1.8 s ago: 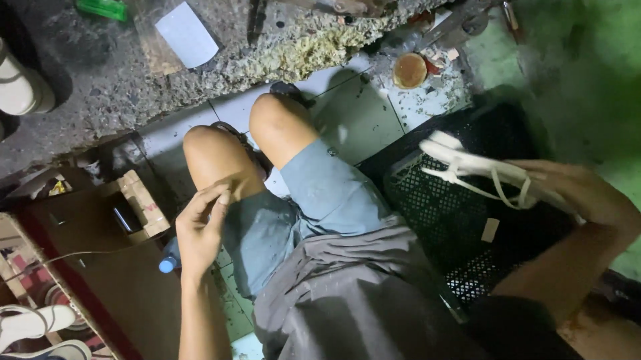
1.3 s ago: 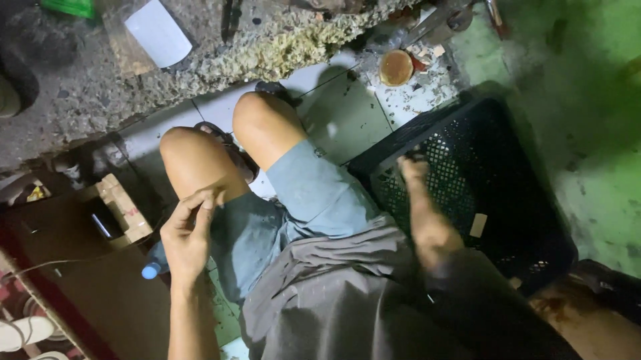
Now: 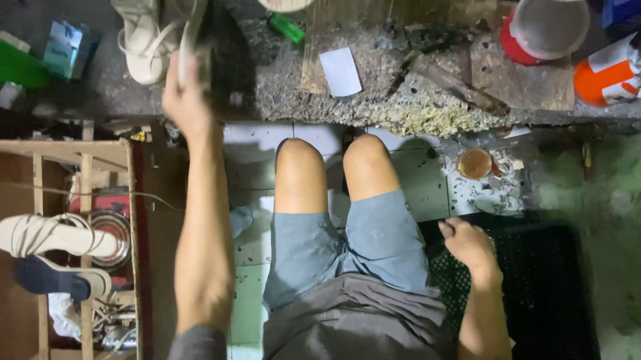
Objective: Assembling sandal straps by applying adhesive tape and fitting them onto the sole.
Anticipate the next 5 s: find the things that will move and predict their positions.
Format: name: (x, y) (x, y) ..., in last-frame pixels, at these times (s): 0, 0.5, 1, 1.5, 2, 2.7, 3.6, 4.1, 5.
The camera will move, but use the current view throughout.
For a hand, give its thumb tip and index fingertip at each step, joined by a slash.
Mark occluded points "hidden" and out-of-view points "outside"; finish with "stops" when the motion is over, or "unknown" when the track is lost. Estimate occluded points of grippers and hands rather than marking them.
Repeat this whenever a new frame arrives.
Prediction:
cream strappy sandal with black sole: (192, 38) (306, 148) (350, 209) (373, 219) stops
white sticker sheet: (340, 71) (340, 71) (351, 87) (353, 184) (354, 189) (357, 196) (362, 198) (344, 65) (340, 83)
left hand: (194, 58)/(177, 51) (289, 211)/(309, 182) (339, 273)/(342, 271) (334, 185)/(335, 182) (340, 186)/(345, 182) (349, 187)/(353, 187) (353, 184)/(357, 186) (317, 71)/(320, 67) (362, 179)/(367, 170)
right hand: (443, 224)/(447, 226) (378, 119)/(374, 107) (362, 99)/(364, 101) (369, 180)/(385, 142) (362, 177)/(357, 176) (362, 183)/(358, 182) (367, 178)/(362, 180) (401, 145)/(395, 145) (380, 175)/(389, 146)

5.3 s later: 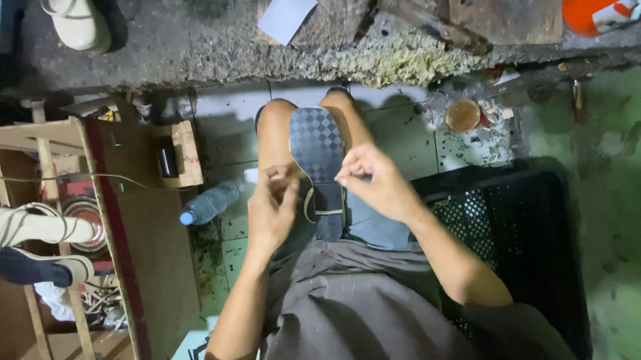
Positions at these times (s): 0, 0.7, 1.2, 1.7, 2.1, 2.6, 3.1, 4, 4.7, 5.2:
cream strappy sandal with black sole: (322, 172) (321, 178) (322, 175) (335, 174) (344, 227) (358, 235) (322, 201) (293, 209) (334, 187) (383, 154)
cream strappy sandal with black sole: (76, 18) (76, 18) (76, 18) (76, 18) (76, 18) (76, 18) (76, 18) (76, 18) (42, 2) (257, 85)
left hand: (294, 184)/(287, 172) (323, 198)/(313, 174) (324, 187)/(316, 171) (314, 174)/(318, 172) (325, 194)/(365, 198) (316, 183)/(352, 185) (283, 218)/(279, 174) (307, 201)/(280, 177) (60, 24)/(56, 13) (255, 178)/(250, 155)
right hand: (341, 180)/(344, 162) (334, 197)/(338, 186) (344, 190)/(346, 176) (330, 193)/(356, 187) (349, 168)/(340, 148) (349, 184)/(353, 170) (374, 184)/(368, 155) (377, 217)/(343, 191) (400, 191)/(351, 184) (442, 178)/(394, 151)

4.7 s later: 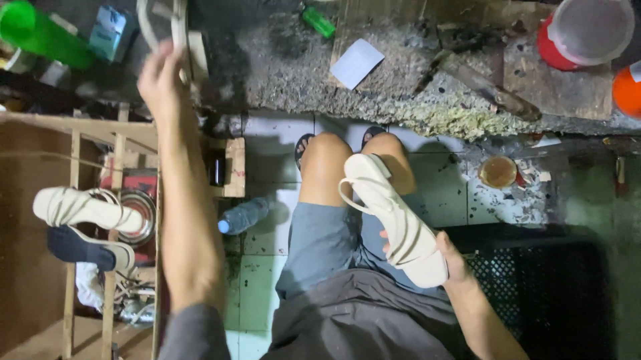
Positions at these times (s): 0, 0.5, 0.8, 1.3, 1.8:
cream strappy sandal with black sole: (395, 218) (437, 194) (459, 203) (468, 212) (433, 211)
cream strappy sandal with black sole: (178, 35) (345, 126) (386, 195) (449, 195) (512, 209)
left hand: (181, 50)/(177, 41) (307, 198)/(305, 177) (321, 226)/(304, 182) (343, 224)/(346, 212) (392, 257)/(400, 232)
right hand: (441, 233)/(392, 218) (484, 228)/(438, 194) (502, 238)/(456, 203) (501, 247)/(468, 209) (448, 251)/(450, 219)

